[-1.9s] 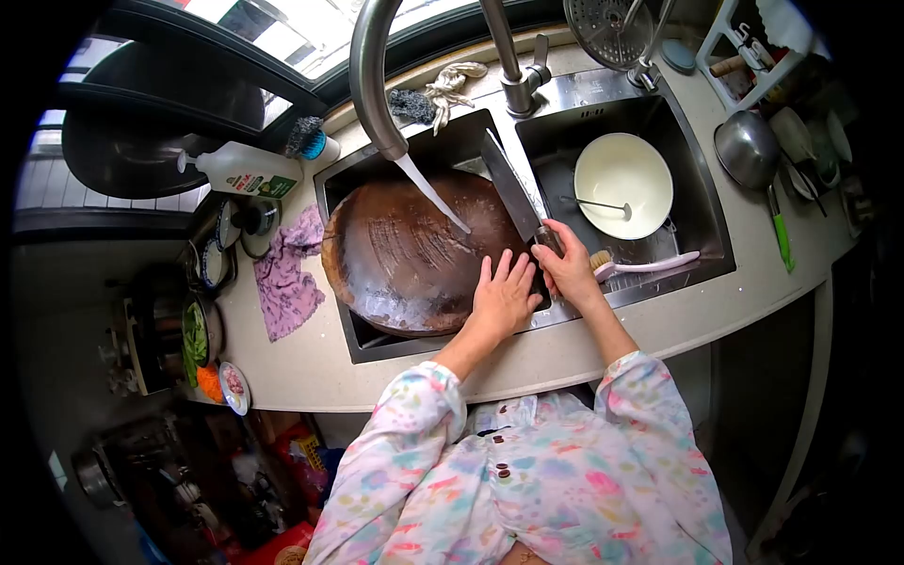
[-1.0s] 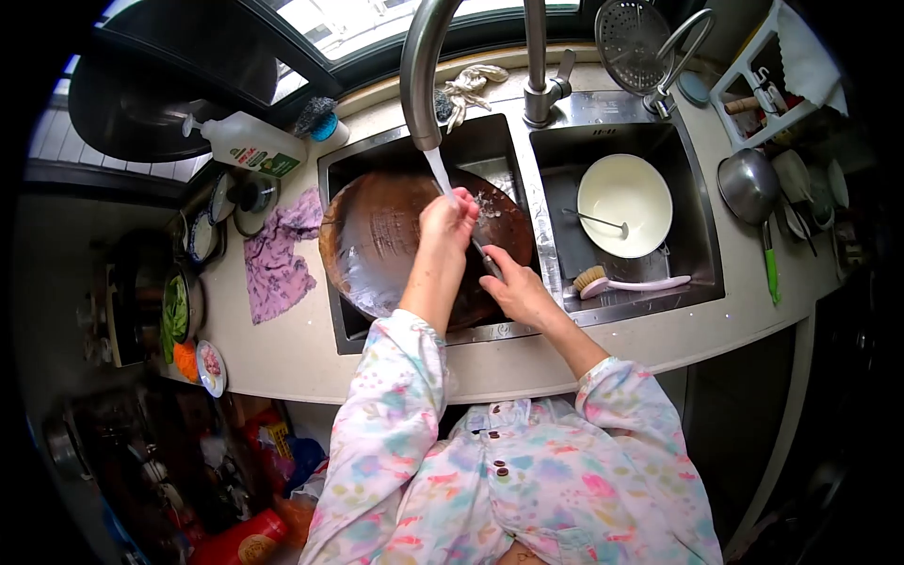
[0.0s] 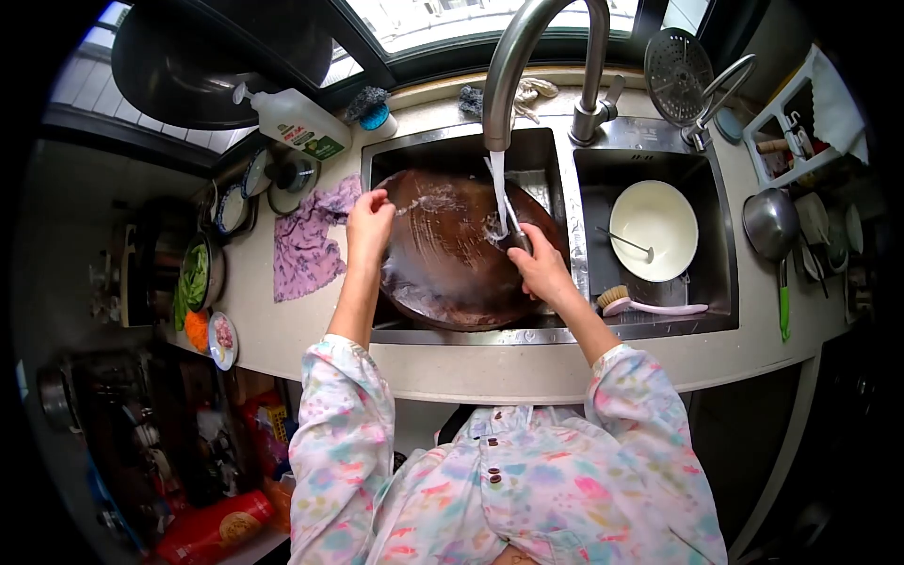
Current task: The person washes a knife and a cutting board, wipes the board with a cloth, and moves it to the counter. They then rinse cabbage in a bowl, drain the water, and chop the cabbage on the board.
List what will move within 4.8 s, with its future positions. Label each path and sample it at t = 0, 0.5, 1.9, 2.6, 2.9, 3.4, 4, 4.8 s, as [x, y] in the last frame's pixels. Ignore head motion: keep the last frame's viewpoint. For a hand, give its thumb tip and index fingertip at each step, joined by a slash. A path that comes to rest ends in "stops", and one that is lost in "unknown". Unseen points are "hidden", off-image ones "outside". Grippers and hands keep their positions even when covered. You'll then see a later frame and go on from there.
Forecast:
steel cleaver: [508, 212] [491, 218] [518, 268] [655, 261] [657, 260] [634, 254] stops
purple patterned cloth: [333, 202] [333, 202] [333, 202] [333, 202] [333, 202] [311, 185] [490, 279] hidden
left hand: [389, 204]/[383, 192] [420, 225]/[418, 216] [530, 279]/[524, 268] [422, 277]/[402, 256] [350, 280]/[340, 270] [285, 178]/[284, 177] [494, 217]/[482, 239] [660, 222]/[657, 220]
right hand: [512, 251]/[521, 227] [511, 247]/[507, 235] [562, 301]/[557, 273] [648, 308]/[657, 286] [645, 303]/[654, 283] [562, 289]/[565, 267] [504, 270]/[505, 273] unknown

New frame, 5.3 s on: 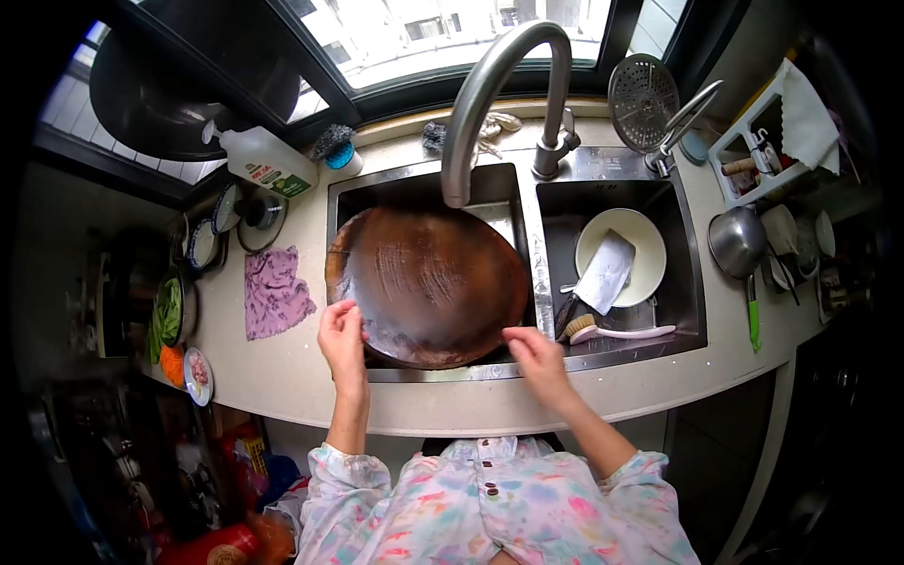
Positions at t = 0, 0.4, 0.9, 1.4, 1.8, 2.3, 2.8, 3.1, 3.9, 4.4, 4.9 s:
round wooden cutting board: [427, 285] [420, 286] [429, 284] [307, 326] [229, 414] [197, 430] [188, 429] [195, 424] [190, 437] [195, 443] [187, 433]
purple patterned cloth: [277, 292] [277, 292] [277, 292] [277, 292] [277, 292] [268, 284] [150, 351] [186, 301] [333, 413] [184, 339] [354, 329]
left hand: [355, 308]/[354, 304] [344, 318]/[352, 314] [351, 299]/[350, 284] [246, 417]/[222, 368] [205, 503]/[172, 461] [193, 503]/[167, 472] [171, 480]/[146, 434] [184, 485]/[152, 432] [157, 457]/[142, 423] [154, 446]/[143, 417] [169, 452]/[145, 421]
right hand: [514, 344]/[507, 333] [455, 297]/[468, 270] [505, 296]/[516, 305] [414, 335]/[432, 346] [316, 411]/[339, 433] [276, 302]/[272, 290] [150, 387]/[140, 373] [169, 334]/[160, 311] [320, 433]/[321, 425] [170, 390]/[151, 387] [322, 377]/[327, 372]

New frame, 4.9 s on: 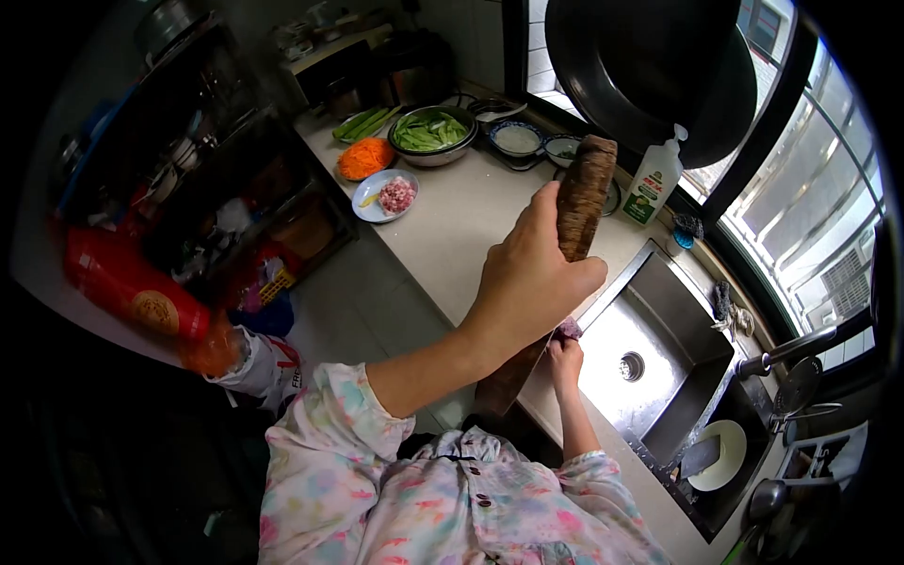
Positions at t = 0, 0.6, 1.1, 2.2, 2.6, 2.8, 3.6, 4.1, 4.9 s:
round wooden cutting board: [558, 261] [548, 268] [458, 251] [500, 280] [513, 266] stops
purple patterned cloth: [568, 331] [622, 253] stops
steel bowl with nested colander: [432, 136] [432, 136] [432, 136] [432, 136] [432, 136] [432, 136] [435, 135] [472, 147] [659, 388]
green cabbage leaves: [429, 131] [429, 131] [429, 131] [429, 131] [429, 131] [429, 131] [432, 133] [467, 145] [659, 386]
left hand: [591, 261]/[549, 189] [484, 303]/[468, 205] [353, 225]/[347, 213] [439, 225]/[440, 225] [460, 207]/[452, 199] [418, 139]/[418, 130] [412, 116]/[408, 115] [444, 111]/[434, 107] [632, 346]/[625, 342]
right hand: [556, 340]/[555, 340] [586, 285]/[576, 283] [568, 277]/[564, 270] [582, 299]/[589, 330] [586, 295]/[594, 315] [514, 216]/[519, 214] [460, 146]/[470, 149] [509, 175]/[518, 183] [695, 423]/[713, 412]

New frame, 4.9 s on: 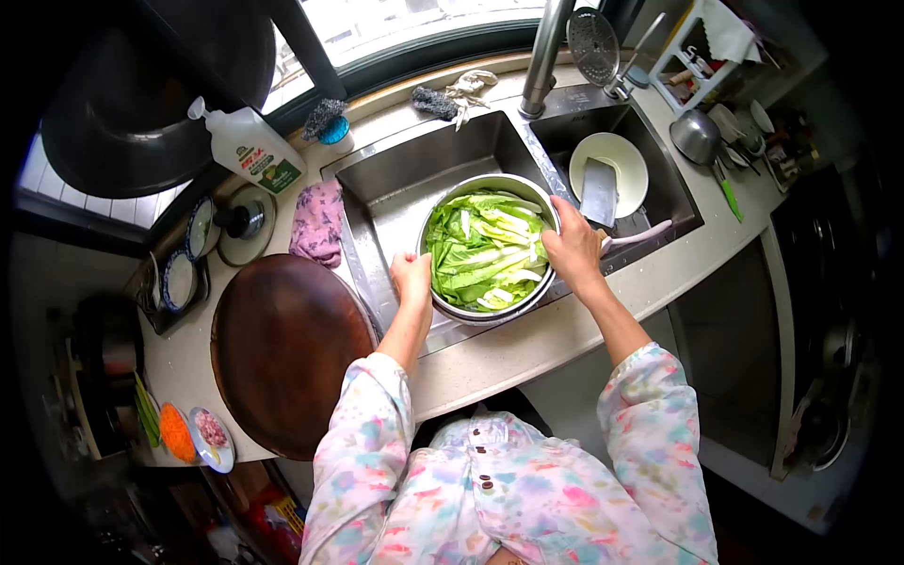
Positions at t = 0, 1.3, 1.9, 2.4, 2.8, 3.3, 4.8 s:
steel bowl with nested colander: [489, 249] [473, 243] [474, 240] [460, 222] [439, 195] [451, 192] [545, 186]
green cabbage leaves: [486, 250] [473, 244] [488, 231] [477, 223] [439, 201] hidden [549, 189]
left hand: [425, 254]/[417, 261] [466, 239]/[447, 235] [490, 219]/[452, 220] [478, 199]/[446, 207] [468, 190]/[454, 193] [481, 197]/[471, 195] [537, 232]/[527, 222]
right hand: [555, 231]/[557, 196] [486, 238]/[475, 223] [523, 222]/[520, 206] [499, 209]/[494, 180] [477, 202]/[452, 168] [483, 205]/[456, 177] [582, 216]/[577, 212]

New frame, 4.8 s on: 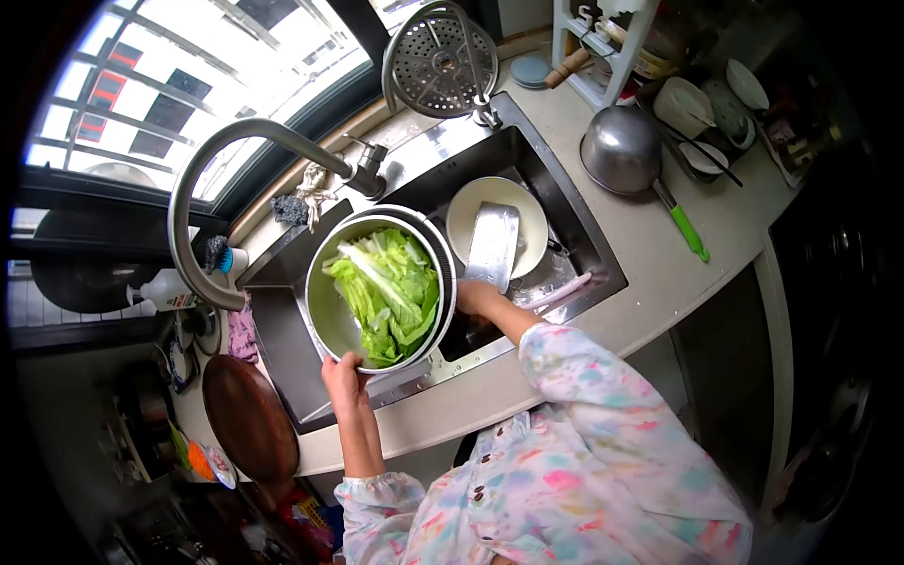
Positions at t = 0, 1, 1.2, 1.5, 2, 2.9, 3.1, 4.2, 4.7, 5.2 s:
steel cleaver: [490, 251] [482, 244] [556, 258] [642, 266] [651, 238] stops
steel bowl with nested colander: [380, 290] [381, 285] [414, 269] [486, 248] [483, 240] [472, 233] stops
green cabbage leaves: [384, 292] [387, 289] [419, 271] [491, 252] [490, 242] [476, 238] [466, 237] [473, 247] stops
left hand: [354, 355]/[349, 342] [366, 353]/[356, 339] [379, 334]/[370, 316] [442, 297]/[438, 284] [452, 282]/[420, 277] [448, 226]/[436, 224] [436, 228]/[427, 225] [432, 233]/[439, 228] [431, 241]/[421, 232] [441, 242]/[421, 233]
right hand: [449, 297]/[454, 285] [492, 294]/[492, 283] [596, 339]/[587, 330] [675, 338]/[669, 329] [531, 164]/[529, 135] [490, 218]/[487, 190] [472, 219]/[462, 186] [458, 217]/[466, 208] [440, 215]/[437, 196] [452, 221]/[444, 206]

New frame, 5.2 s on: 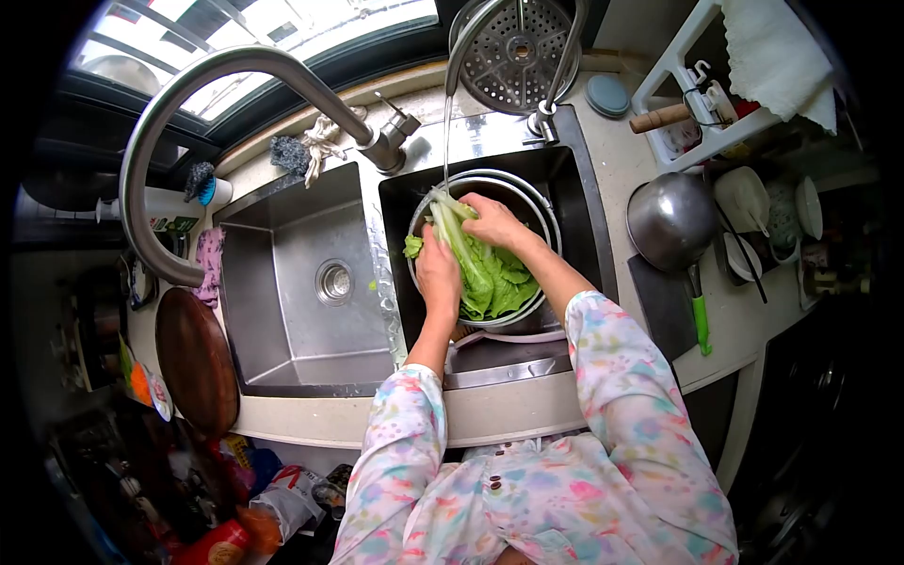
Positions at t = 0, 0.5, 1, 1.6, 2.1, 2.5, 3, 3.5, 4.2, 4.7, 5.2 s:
green cabbage leaves: [475, 257] [474, 256] [480, 257] [475, 259] [500, 244] [493, 249] [484, 249] [475, 247] [487, 249] [487, 244] [501, 249]
left hand: [446, 244]/[427, 227] [419, 243]/[411, 240] [464, 218]/[459, 218] [467, 243]/[449, 228] [504, 230]/[488, 206] [526, 240]/[460, 205] [485, 246]/[473, 210] [526, 249]/[525, 246] [486, 293]/[472, 236] [466, 273]/[477, 237] [508, 233]/[508, 225]
right hand: [465, 225]/[461, 204] [461, 223]/[457, 193] [489, 215]/[496, 214] [495, 236]/[491, 220] [550, 231]/[554, 208] [546, 231]/[554, 207] [543, 243]/[555, 226] stops

